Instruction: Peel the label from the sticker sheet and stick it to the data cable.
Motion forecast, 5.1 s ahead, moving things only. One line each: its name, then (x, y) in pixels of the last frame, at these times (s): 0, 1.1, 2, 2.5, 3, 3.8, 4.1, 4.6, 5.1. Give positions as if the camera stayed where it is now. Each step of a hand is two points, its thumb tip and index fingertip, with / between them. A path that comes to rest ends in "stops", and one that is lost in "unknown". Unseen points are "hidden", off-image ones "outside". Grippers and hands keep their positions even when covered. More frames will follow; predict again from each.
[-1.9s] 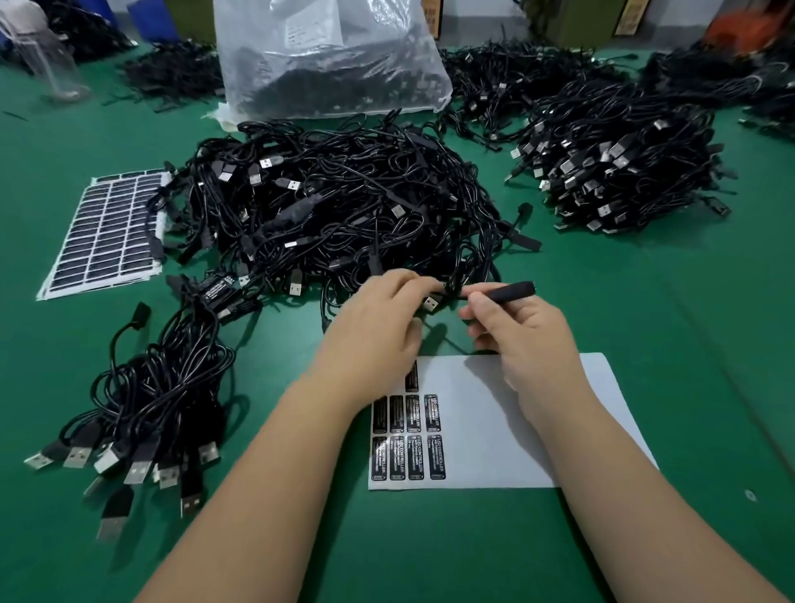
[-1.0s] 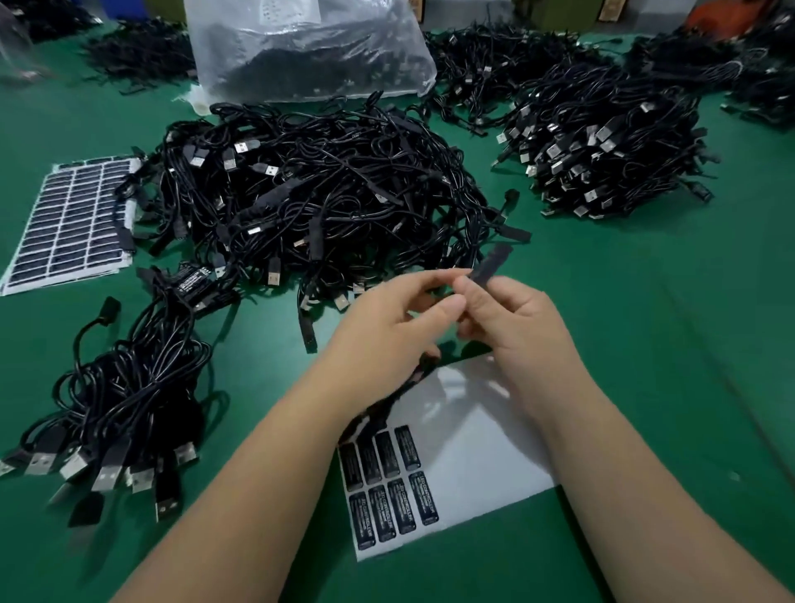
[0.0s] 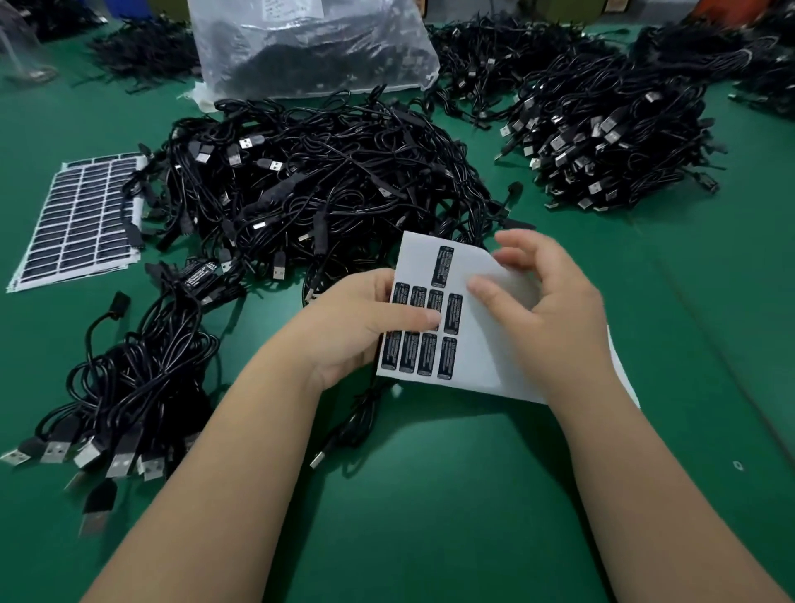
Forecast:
white sticker sheet: (491, 333) (480, 340) (488, 360) stops
black bundled USB cable: (368, 404) (371, 397) (401, 387) (396, 388) (382, 392) (363, 406) (435, 295) (387, 372) (393, 376)
small black printed label: (453, 313) (452, 298) (500, 275) (506, 282) (462, 319) (518, 256) (510, 254) (510, 251) (511, 264)
small black printed label: (447, 357) (430, 348) hidden hidden (413, 375) stops
left hand: (439, 325)/(441, 301) (417, 292)/(420, 286) (443, 270)/(460, 308) (434, 295)/(444, 307) (455, 309)/(412, 294) (447, 277)/(426, 322) (439, 298)/(441, 285) (456, 295)/(471, 271) (454, 287)/(478, 279)
right hand: (469, 282)/(480, 239) (454, 290)/(457, 298) (511, 273)/(510, 284) (509, 274)/(507, 282) (464, 286)/(457, 299) (503, 248)/(494, 260) (463, 283)/(493, 257) (468, 278)/(490, 251) (501, 262)/(496, 268)

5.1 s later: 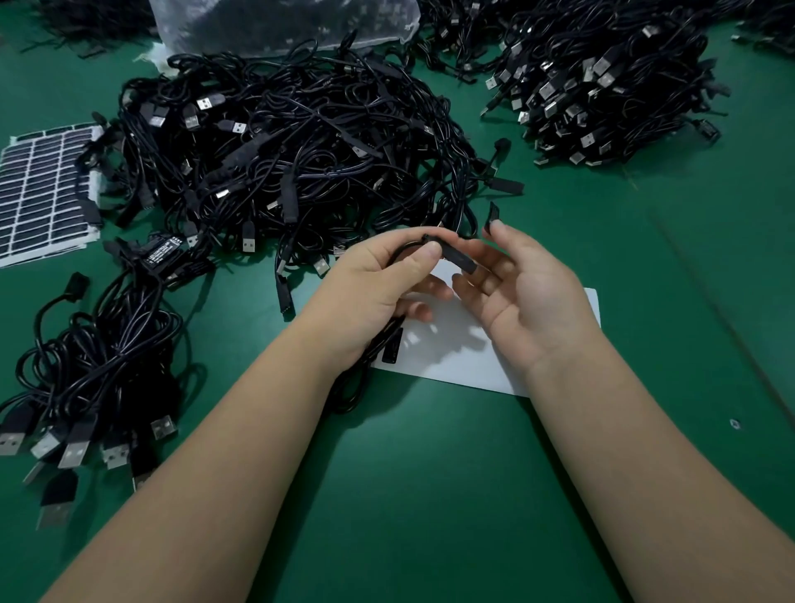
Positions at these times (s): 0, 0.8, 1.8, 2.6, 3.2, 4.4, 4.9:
black bundled USB cable: (373, 348) (354, 352) (355, 354) (362, 357) (371, 357) stops
small black printed label: (492, 218) (438, 253) (440, 261) (439, 263) (439, 263) (439, 262) (431, 250)
left hand: (434, 250)/(459, 240) (423, 254)/(446, 238) (434, 263)/(459, 250) (424, 260)/(437, 246) (425, 260)/(436, 248) (427, 257)/(438, 249) (413, 245)/(424, 237)
right hand: (486, 221)/(480, 228) (441, 248)/(435, 271) (435, 256)/(439, 274) (439, 250)/(454, 279) (446, 255)/(457, 281) (452, 262)/(472, 284) (460, 231)/(470, 257)

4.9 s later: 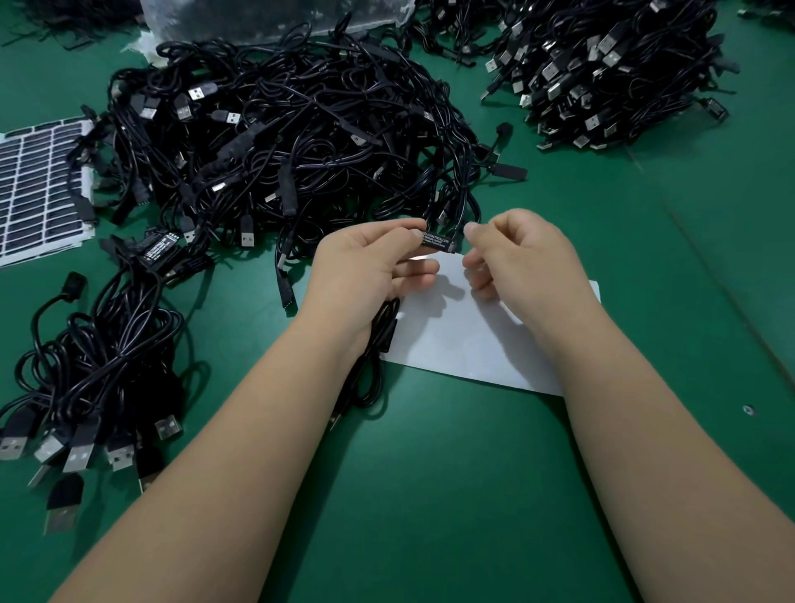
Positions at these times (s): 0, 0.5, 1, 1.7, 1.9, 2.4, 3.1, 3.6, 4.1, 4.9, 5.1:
black bundled USB cable: (375, 351) (373, 353) (370, 375) (375, 375) (376, 375) (378, 372) (377, 361) (376, 361) (379, 370) (378, 375) (378, 377)
small black printed label: (435, 240) (439, 234) (455, 234) (442, 228) (447, 226) (449, 229) (446, 227) (448, 230) (443, 235) (448, 237) (449, 239)
left hand: (416, 236)/(428, 227) (423, 230)/(430, 223) (437, 233)/(452, 222) (425, 227)/(447, 229) (429, 226)/(450, 231) (434, 228)/(458, 233) (422, 235)/(445, 221) (430, 228)/(449, 237) (428, 237)/(446, 258) (436, 235)/(458, 244) (437, 237)/(461, 242)
right hand: (464, 220)/(474, 246) (449, 230)/(445, 216) (462, 224)/(458, 233) (451, 216)/(457, 224) (460, 213)/(463, 226) (464, 211)/(467, 225) (464, 213)/(466, 225) (462, 217)/(464, 228) (457, 218)/(460, 231) (460, 220)/(465, 234) (461, 222)/(476, 224)

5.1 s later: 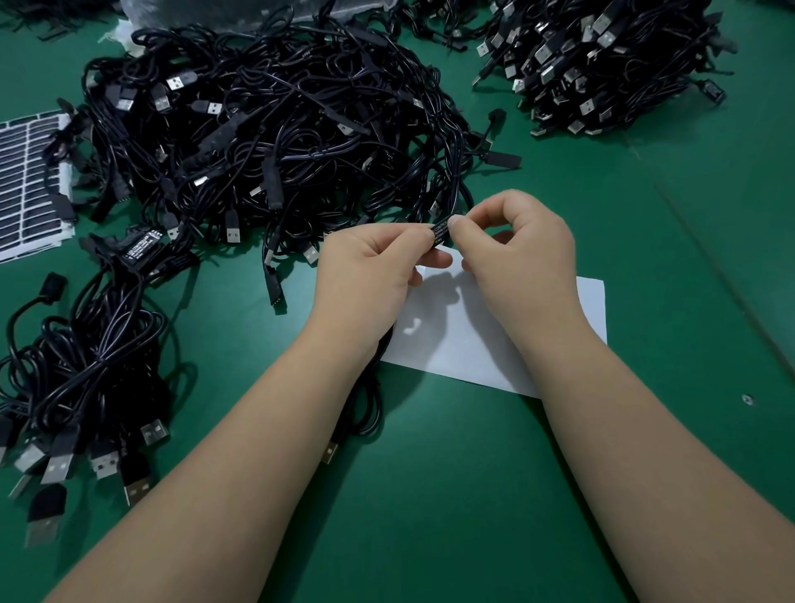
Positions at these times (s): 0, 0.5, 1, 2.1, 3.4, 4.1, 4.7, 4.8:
white sticker sheet: (466, 326) (466, 326) (466, 326) (466, 326) (466, 326) (440, 242) (475, 232) (457, 236)
black bundled USB cable: (370, 375) (370, 375) (369, 379) (376, 357) (198, 386) (218, 323) stops
small black printed label: (441, 231) (441, 232) (440, 227) (458, 218) hidden hidden hidden hidden
small black printed label: hidden hidden hidden hidden (382, 328) (397, 268) (410, 290) (409, 293)
left hand: (429, 229)/(453, 234) (421, 229)/(436, 260) (442, 231)/(451, 211) (436, 232)/(455, 236) (258, 206)/(222, 171) (379, 240)/(397, 244) (381, 234)/(400, 253) (376, 243)/(395, 253)
right hand: (453, 213)/(468, 215) (453, 214)/(443, 208) (449, 218)/(439, 211) (445, 218)/(448, 197) (490, 192)/(469, 213) (408, 257)/(408, 240) (416, 272)/(407, 265) (411, 277)/(401, 276)

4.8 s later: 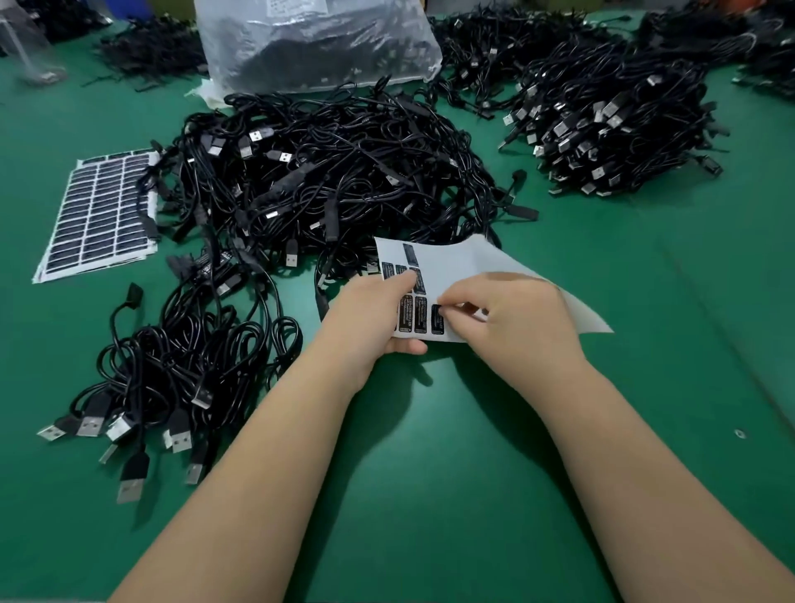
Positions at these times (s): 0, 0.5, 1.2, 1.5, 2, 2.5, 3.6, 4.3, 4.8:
white sticker sheet: (482, 274) (495, 332) stops
small black printed label: (439, 320) (552, 231) (576, 211) (576, 207) (520, 192) (484, 254) (479, 247) (497, 243) (509, 237)
black bundled USB cable: hidden hidden (508, 251) (490, 270) (474, 350) (422, 338) (401, 358) (380, 364) (386, 345)
left hand: (414, 274)/(429, 284) (422, 324)/(420, 310) (489, 240)/(487, 241) (493, 261)/(498, 277) (459, 254)/(463, 246) (423, 224)/(413, 239) (446, 263)/(480, 250) (464, 278)/(463, 260) (453, 262)/(464, 237)
right hand: (443, 305)/(434, 304) (563, 243)/(559, 244) (528, 239)/(573, 209) (522, 232)/(575, 205) (464, 268)/(521, 188) (494, 251)/(493, 251) (480, 250)/(475, 257) (476, 258)/(489, 255) (476, 257)/(496, 242)

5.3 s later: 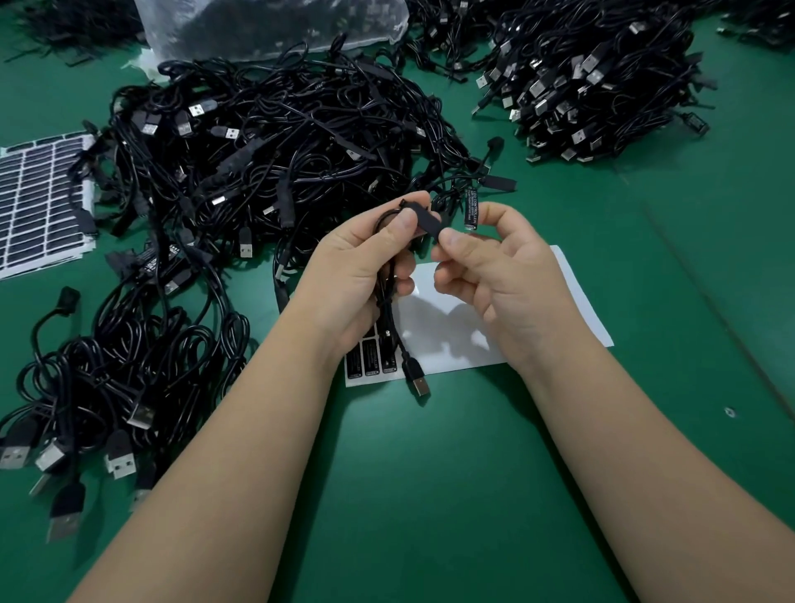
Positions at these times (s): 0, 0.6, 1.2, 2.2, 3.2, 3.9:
small black printed label: (471, 208) (439, 233) (438, 249) (446, 252) (442, 252) (446, 267)
black bundled USB cable: (386, 311) (358, 328) (374, 325) (374, 327) (372, 329) (381, 348)
left hand: (413, 212)/(437, 197) (418, 236)/(440, 227) (429, 243)/(451, 231) (425, 249)/(453, 241) (426, 249)/(451, 240) (434, 259)/(443, 238)
right hand: (441, 229)/(455, 213) (443, 232)/(427, 249) (442, 249)/(438, 262) (451, 243)/(450, 270) (446, 236)/(449, 263) (441, 249)/(464, 279)

